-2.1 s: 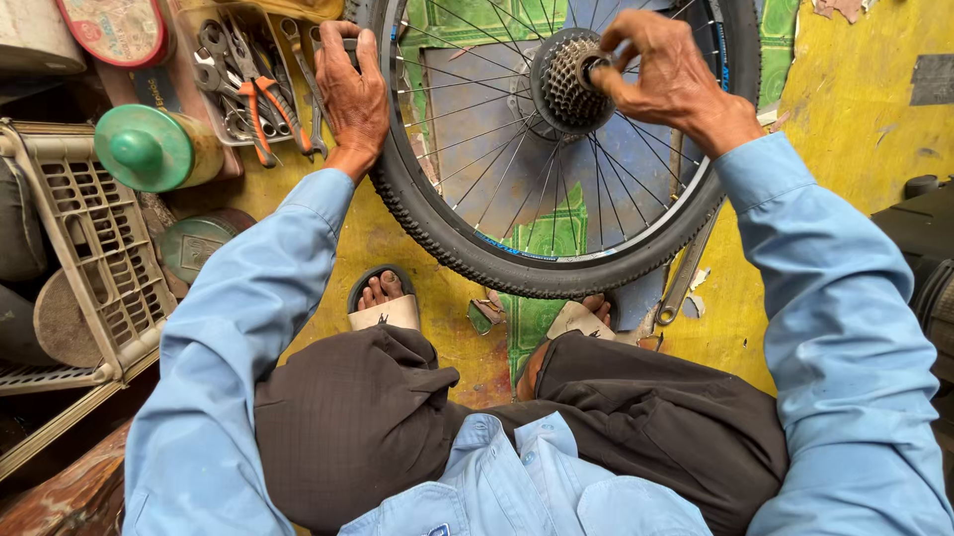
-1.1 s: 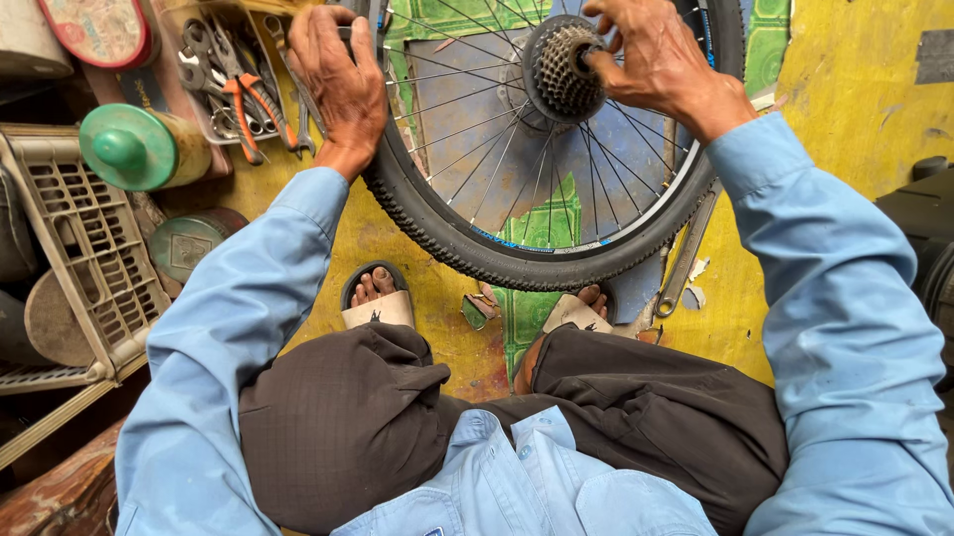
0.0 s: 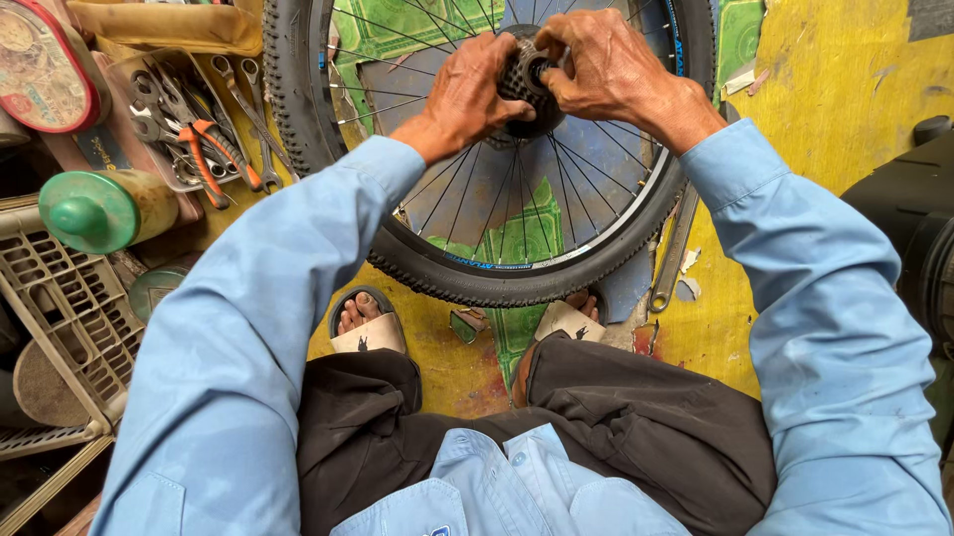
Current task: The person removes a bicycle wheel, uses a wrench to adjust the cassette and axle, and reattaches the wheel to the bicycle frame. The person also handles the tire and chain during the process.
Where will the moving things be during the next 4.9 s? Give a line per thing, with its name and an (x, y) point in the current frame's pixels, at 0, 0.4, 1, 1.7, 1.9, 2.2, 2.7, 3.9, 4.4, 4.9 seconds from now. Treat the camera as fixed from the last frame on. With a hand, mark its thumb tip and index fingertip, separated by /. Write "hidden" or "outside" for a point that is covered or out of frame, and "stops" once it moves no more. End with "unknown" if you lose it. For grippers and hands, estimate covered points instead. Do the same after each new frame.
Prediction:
left hand: (526, 113)/(519, 50) (509, 103)/(521, 39) (523, 110)/(515, 47) stops
right hand: (552, 68)/(547, 47) (558, 68)/(548, 63) (566, 56)/(540, 55) (550, 50)/(565, 60) (536, 60)/(543, 54) (547, 63)/(569, 63) (546, 74)/(543, 55) (548, 64)/(563, 57) (547, 72)/(535, 55) (548, 67)/(538, 48)

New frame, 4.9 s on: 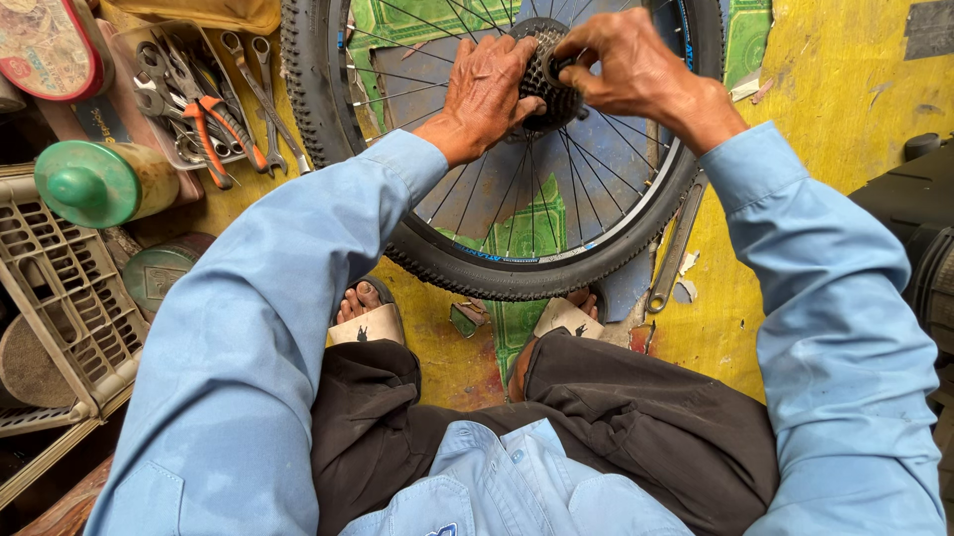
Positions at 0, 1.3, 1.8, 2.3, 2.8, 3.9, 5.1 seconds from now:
left hand: (540, 108)/(534, 46) (483, 115)/(482, 51) (468, 118)/(475, 59) (468, 105)/(468, 46) (439, 89)/(437, 67) (278, 176)/(269, 152) (437, 112)/(442, 109)
right hand: (568, 62)/(560, 43) (673, 193)/(682, 179) (668, 199)/(678, 181) (701, 174)/(696, 166) (648, 174)/(654, 168) (318, 241)/(306, 237) (524, 63)/(525, 49)

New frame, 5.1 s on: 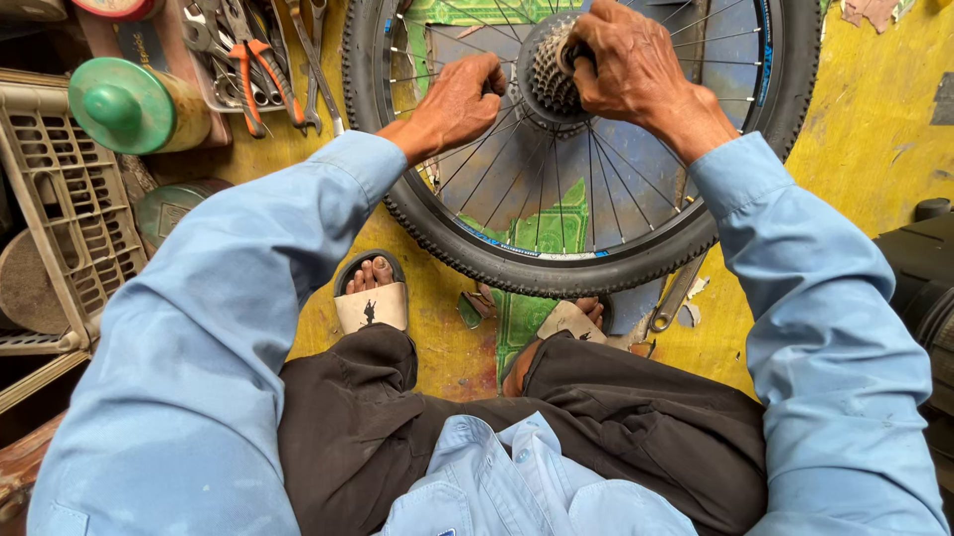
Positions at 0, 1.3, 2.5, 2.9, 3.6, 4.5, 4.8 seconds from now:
bicycle wheel with cassette: (569, 82) (563, 83) (562, 73) (558, 63) (571, 53) (599, 88) (593, 92)
left hand: (486, 96)/(490, 95) (349, 190)/(337, 171) outside outside unknown
right hand: (583, 60)/(586, 47) (575, 68)/(585, 52) (564, 69)/(568, 52) (566, 67)/(567, 47) outside (655, 122)/(660, 105) (638, 133)/(640, 108)

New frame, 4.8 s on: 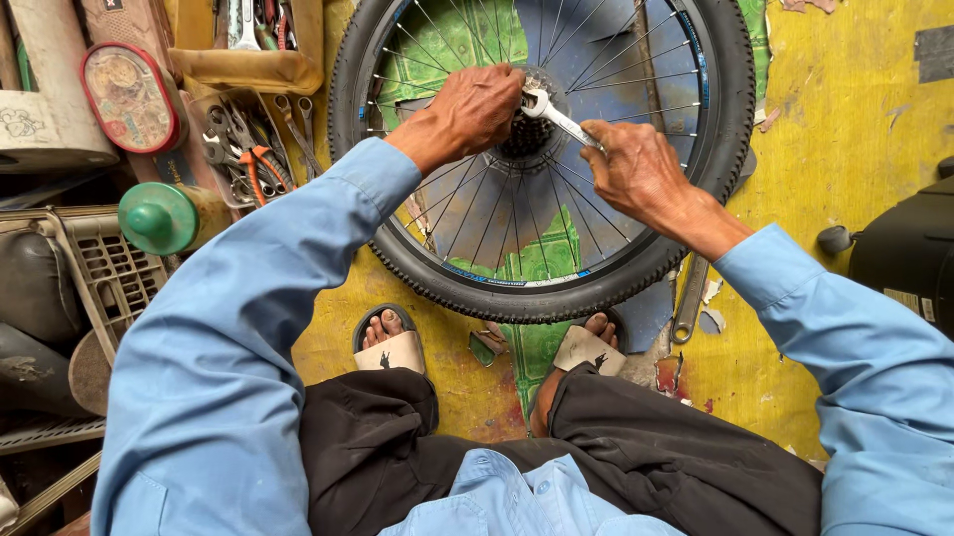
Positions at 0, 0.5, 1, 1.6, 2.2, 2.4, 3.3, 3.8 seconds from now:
bicycle wheel with cassette: (531, 122) (528, 123) (531, 121) (527, 124) (527, 119) (526, 125) (482, 175) (612, 109)
silver open-end wrench: (566, 124) (543, 148) (560, 125) (576, 129) (484, 117) (489, 123) (733, 64) (664, 66)
left hand: (504, 99)/(504, 91) (513, 95)/(506, 97) (501, 113)/(514, 97) (489, 115)/(487, 99) (376, 149)/(340, 119) (374, 143)/(327, 116) (550, 79)/(552, 5) outside
right hand: (584, 149)/(583, 128) (542, 174)/(546, 150) (580, 142)/(573, 126) (594, 133)/(607, 127) (515, 113)/(520, 101) (518, 113)/(530, 105) (645, 88)/(652, 102) (630, 28)/(640, 42)

